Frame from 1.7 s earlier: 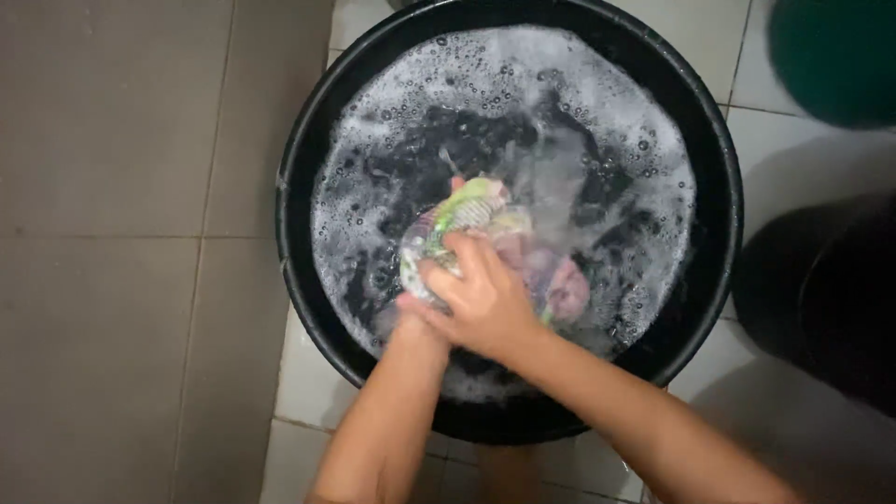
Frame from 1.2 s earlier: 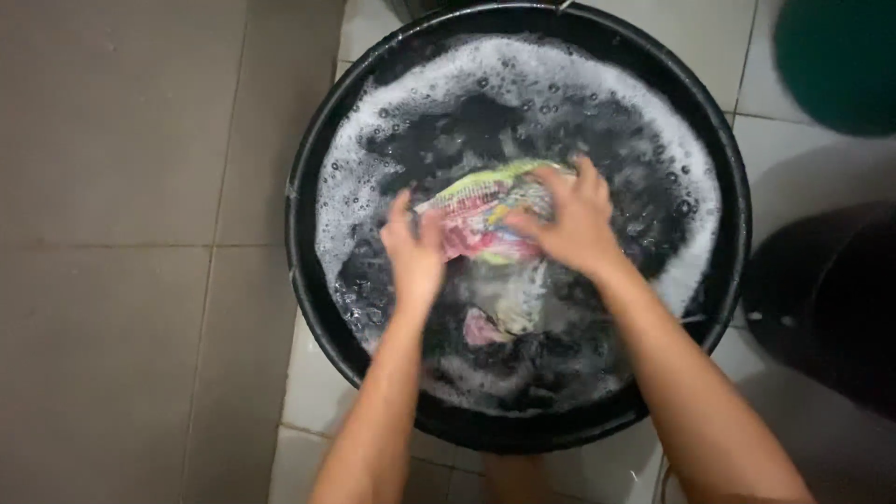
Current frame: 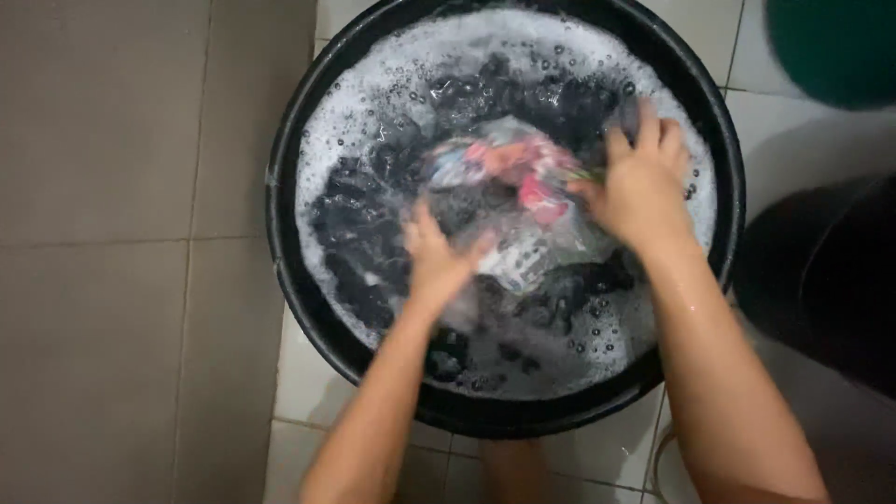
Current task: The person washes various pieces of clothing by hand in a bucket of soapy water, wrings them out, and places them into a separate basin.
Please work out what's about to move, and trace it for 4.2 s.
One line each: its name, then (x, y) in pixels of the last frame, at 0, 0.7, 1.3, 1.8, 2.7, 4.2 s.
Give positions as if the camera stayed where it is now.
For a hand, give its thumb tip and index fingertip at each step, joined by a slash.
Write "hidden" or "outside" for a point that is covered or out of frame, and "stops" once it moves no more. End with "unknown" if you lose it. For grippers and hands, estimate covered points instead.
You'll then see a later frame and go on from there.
multicolored patterned garment: (515, 196) (511, 215) (453, 221) (465, 256) (466, 266) (454, 215)
left hand: (491, 233)/(421, 192) (473, 240)/(440, 187) (451, 189)/(475, 192) (438, 216)/(364, 193) (439, 232)/(403, 197) (452, 179)/(478, 177)
right hand: (570, 199)/(585, 155) (495, 230)/(492, 170) (430, 277)/(441, 265) (497, 213)/(507, 190) (472, 233)/(477, 187) (414, 276)/(421, 255)

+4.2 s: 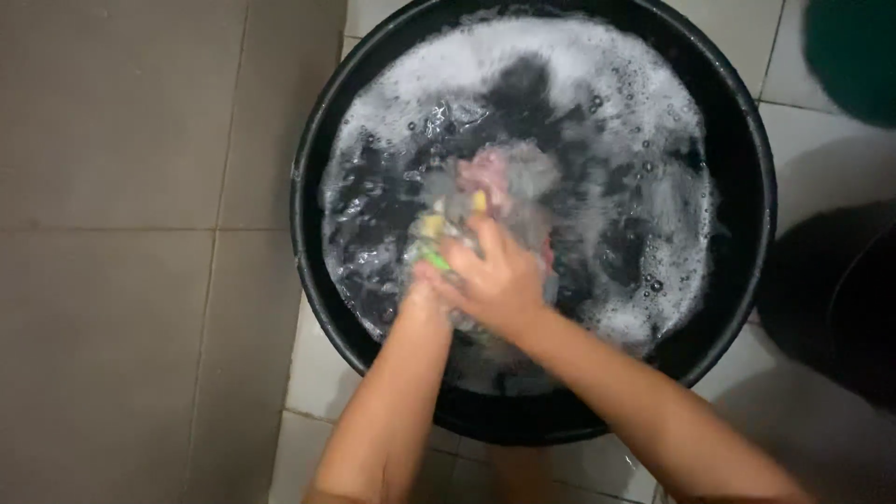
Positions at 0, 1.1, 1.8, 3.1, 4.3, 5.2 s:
multicolored patterned garment: (476, 217) (523, 175) (523, 229) outside (540, 279) (681, 251)
left hand: (475, 181)/(501, 181) (430, 269)/(421, 233) (432, 274)/(446, 256) (812, 376)/(820, 165) (483, 306)/(471, 278) (640, 242)/(633, 195)
right hand: (435, 275)/(444, 255) (592, 234)/(586, 215) (578, 263)/(578, 236) outside (595, 307)/(606, 282) (775, 276)/(695, 210)

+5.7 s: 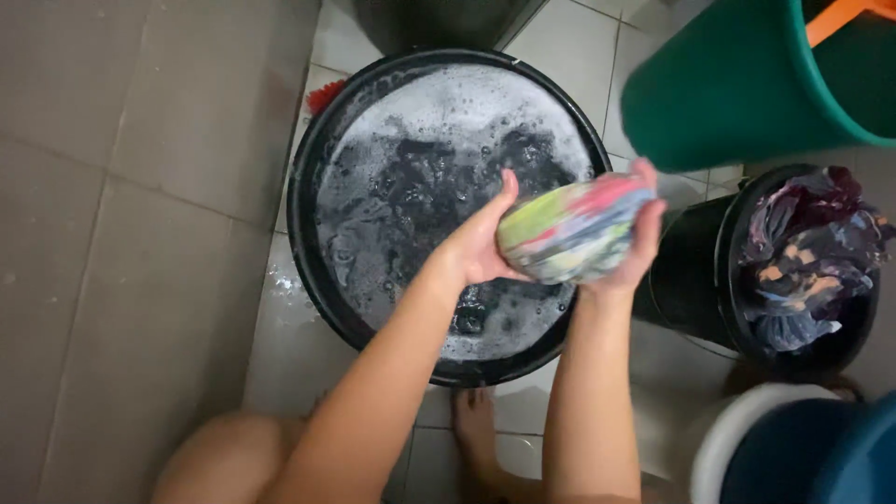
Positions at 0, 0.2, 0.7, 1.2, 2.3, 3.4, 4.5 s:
multicolored patterned garment: (574, 228) (567, 215) (562, 236) (552, 299) outside (883, 328) (883, 328)
gray camouflage garment: hidden hidden hidden hidden outside outside (627, 208)
left hand: (516, 195)/(547, 205) (530, 172)/(526, 181) (631, 314)/(633, 303) (595, 369)/(590, 364) (761, 327)/(759, 288) (854, 486)/(889, 475) (573, 183)/(564, 136)
right hand: (668, 204)/(639, 165) (643, 191)/(609, 176) (569, 224)/(550, 229) (533, 270)/(533, 279) outside (762, 503)/(814, 473) (664, 251)/(677, 241)

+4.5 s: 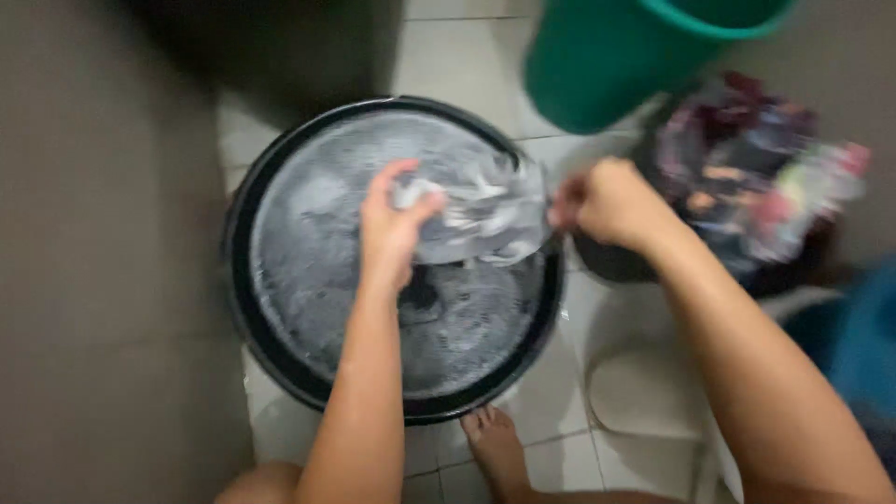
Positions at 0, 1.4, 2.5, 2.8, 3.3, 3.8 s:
gray camouflage garment: (479, 213) (363, 237) (375, 254) (340, 259) (359, 271) (356, 281)
left hand: (439, 203)/(415, 165) (357, 226)/(334, 210) (355, 268)/(339, 254) (321, 228)/(353, 230) (319, 235)/(316, 238) (330, 258)/(324, 249)
right hand: (554, 226)/(565, 211) (392, 259)/(401, 248) (392, 248)/(393, 209) (332, 306)/(337, 272) (374, 229)/(384, 226) (374, 268)/(366, 230)

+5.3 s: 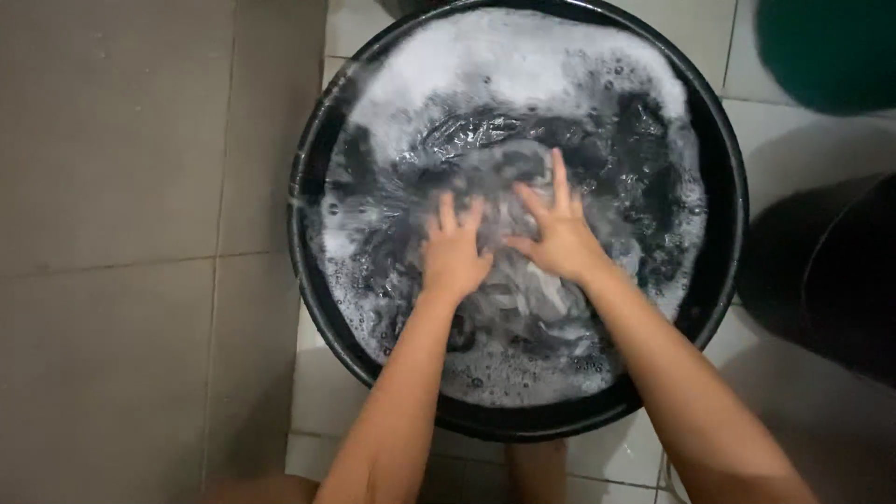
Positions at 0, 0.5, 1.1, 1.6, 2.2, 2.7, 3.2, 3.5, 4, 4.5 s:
gray camouflage garment: (511, 252) (486, 230) (513, 255) (532, 240) (521, 293) (475, 244) (489, 273) (476, 264) (492, 264) (502, 181)
left hand: (491, 247)/(474, 193) (469, 205)/(501, 199) (442, 194)/(433, 191) (432, 218)/(412, 187) (474, 248)/(478, 233) (459, 203)/(495, 200) (461, 222)/(451, 212) (428, 213)/(437, 203) (475, 204)/(493, 200) (451, 271)/(454, 245)
right hand: (517, 243)/(526, 186) (452, 270)/(468, 260) (566, 231)/(583, 214) (636, 194)/(642, 182) (535, 232)/(553, 187) (449, 304)/(450, 269) (507, 241)/(522, 182) (502, 238)/(511, 210) (499, 223)/(509, 223) (542, 284)/(536, 249)

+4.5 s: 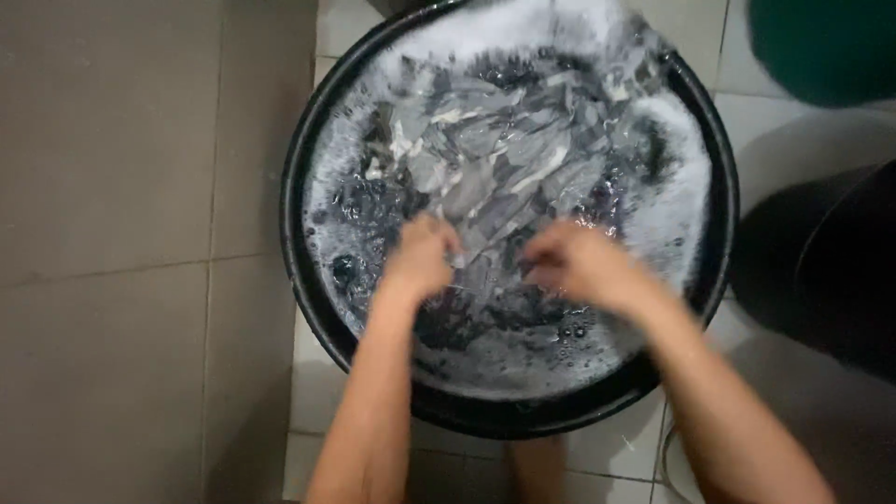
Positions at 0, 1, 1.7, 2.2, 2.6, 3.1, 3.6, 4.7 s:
gray camouflage garment: (497, 175) (518, 214) (474, 252) (530, 253) (539, 292) (563, 284) (534, 277) (463, 191)
left hand: (445, 265)/(448, 239) (556, 265)/(546, 210) (391, 275)/(388, 223) (478, 304)/(465, 235) (509, 332)/(510, 278) (425, 291)/(430, 228) (489, 295)/(487, 270) (288, 203)/(260, 157)
right hand: (535, 278)/(530, 243) (532, 252)/(532, 210) (582, 255)/(539, 234) (601, 255)/(588, 226) (583, 289)/(577, 250) (772, 316)/(702, 284) (584, 271)/(572, 250) (613, 222)/(603, 189)

